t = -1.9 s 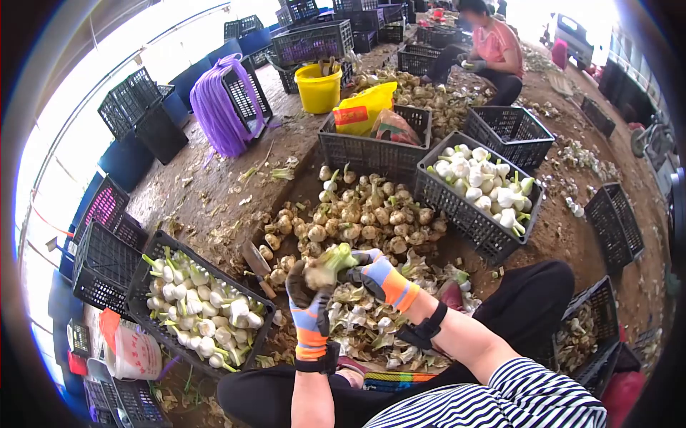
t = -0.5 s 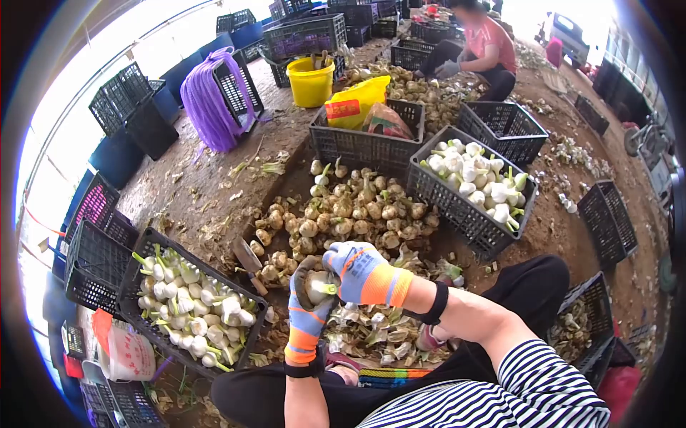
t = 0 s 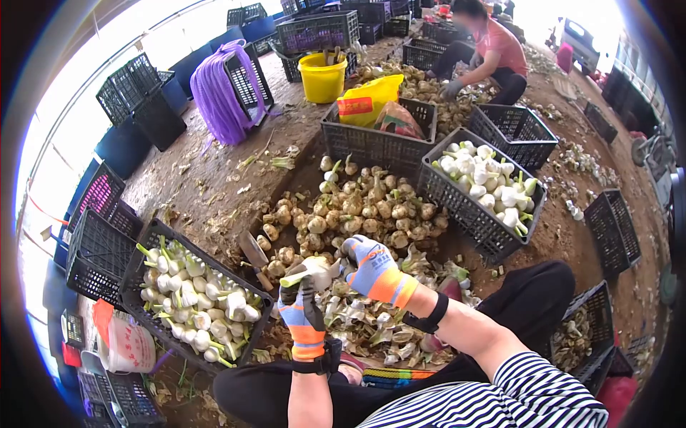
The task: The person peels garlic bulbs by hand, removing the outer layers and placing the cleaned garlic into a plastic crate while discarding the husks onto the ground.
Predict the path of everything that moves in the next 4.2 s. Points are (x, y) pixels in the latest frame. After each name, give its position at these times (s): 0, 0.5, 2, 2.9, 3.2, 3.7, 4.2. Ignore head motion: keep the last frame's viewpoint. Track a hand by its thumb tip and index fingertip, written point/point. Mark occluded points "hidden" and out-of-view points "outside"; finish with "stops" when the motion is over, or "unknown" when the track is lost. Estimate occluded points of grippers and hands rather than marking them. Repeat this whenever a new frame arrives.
garlic bulb: hidden hidden (327, 258) (332, 267) (335, 267) (333, 267) (333, 275)
left hand: (305, 278)/(300, 267) (312, 277)/(310, 263) (341, 270)/(312, 250) (347, 281)/(316, 259) (323, 276)/(313, 254) (330, 271)/(325, 257) (355, 289)/(323, 255)
right hand: (344, 264)/(346, 252) (370, 269)/(365, 266) (335, 248)/(336, 242) (348, 264)/(342, 250) (358, 268)/(349, 252) (354, 267)/(352, 258) (360, 271)/(355, 252)

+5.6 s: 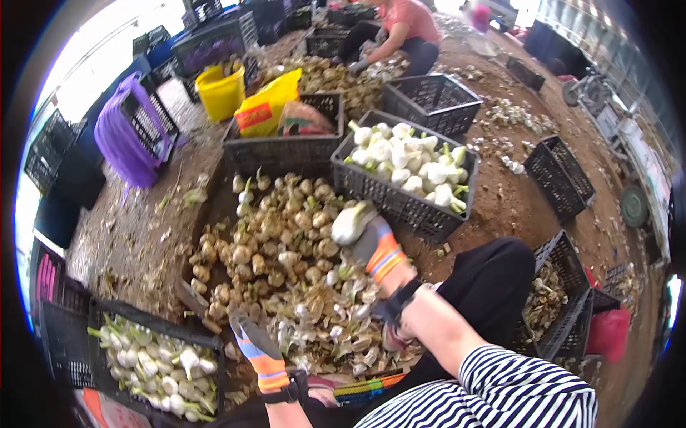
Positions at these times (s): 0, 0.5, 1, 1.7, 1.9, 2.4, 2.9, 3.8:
garlic bulb: hidden hidden (279, 290) (260, 307) (260, 309) (264, 310) (273, 317) (284, 337)
left hand: (238, 316)/(234, 303) (245, 312)/(237, 304) (279, 308)/(255, 287) (279, 322)/(244, 313) (277, 326)/(241, 313) (269, 327)/(251, 313) (282, 331)/(263, 311) (315, 340)/(262, 300)
right hand: (369, 208)/(350, 207) (313, 274)/(308, 263) (290, 288)/(279, 277) (268, 317)/(258, 302) (276, 312)/(264, 299) (282, 319)/(270, 305) (290, 309)/(278, 296) (302, 332)/(287, 317)

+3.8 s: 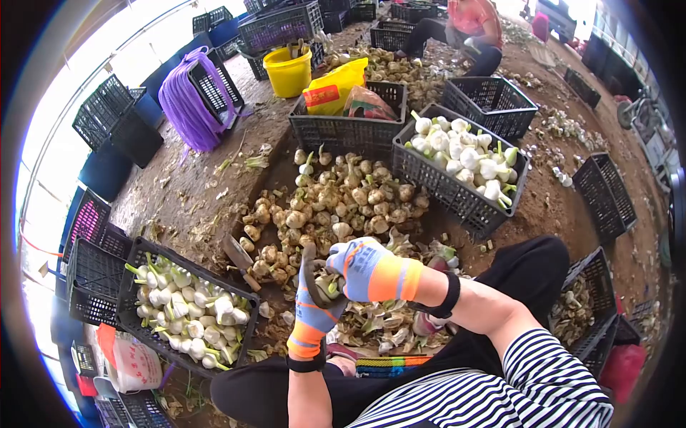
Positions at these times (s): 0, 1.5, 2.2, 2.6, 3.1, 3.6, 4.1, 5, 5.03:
garlic bulb: hidden (341, 227) (301, 256) (305, 268) (302, 263) (305, 266) (305, 272) (310, 281) (312, 282)
left hand: (356, 292)/(314, 249) (189, 291)/(197, 270) (317, 266)/(282, 245) (326, 275)/(291, 254) (316, 276)/(285, 254) (318, 280)/(286, 257) (295, 274)/(304, 258) (341, 291)/(302, 252) (341, 291)/(301, 252)
right hand: (345, 283)/(334, 267) (346, 236)/(341, 223) (307, 250)/(304, 239) (320, 260)/(312, 250) (316, 258)/(310, 238) (318, 262)/(308, 248) (326, 269)/(319, 255) (336, 276)/(325, 262) (336, 277)/(326, 263)

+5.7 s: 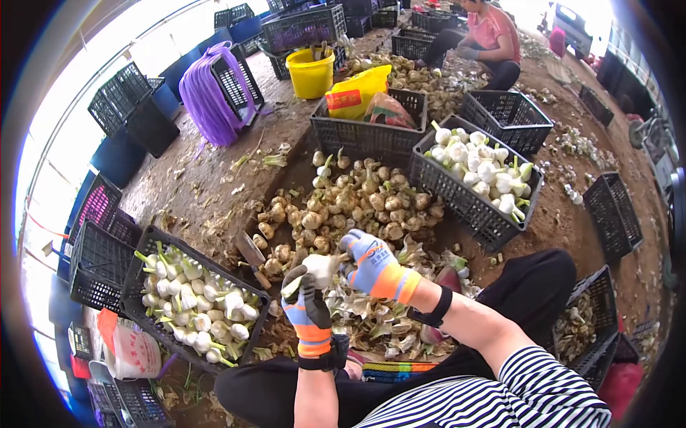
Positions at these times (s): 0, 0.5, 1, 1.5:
garlic bulb: (318, 271) (278, 279) (320, 261) hidden
garlic bulb: hidden hidden (346, 241) (399, 245)
left hand: (305, 278)/(300, 268) (258, 279)/(268, 265) (308, 251)/(320, 251) (377, 214)/(368, 200)
right hand: (344, 268)/(343, 251) (374, 279)/(373, 266) (349, 243)/(347, 241) (392, 238)/(386, 233)

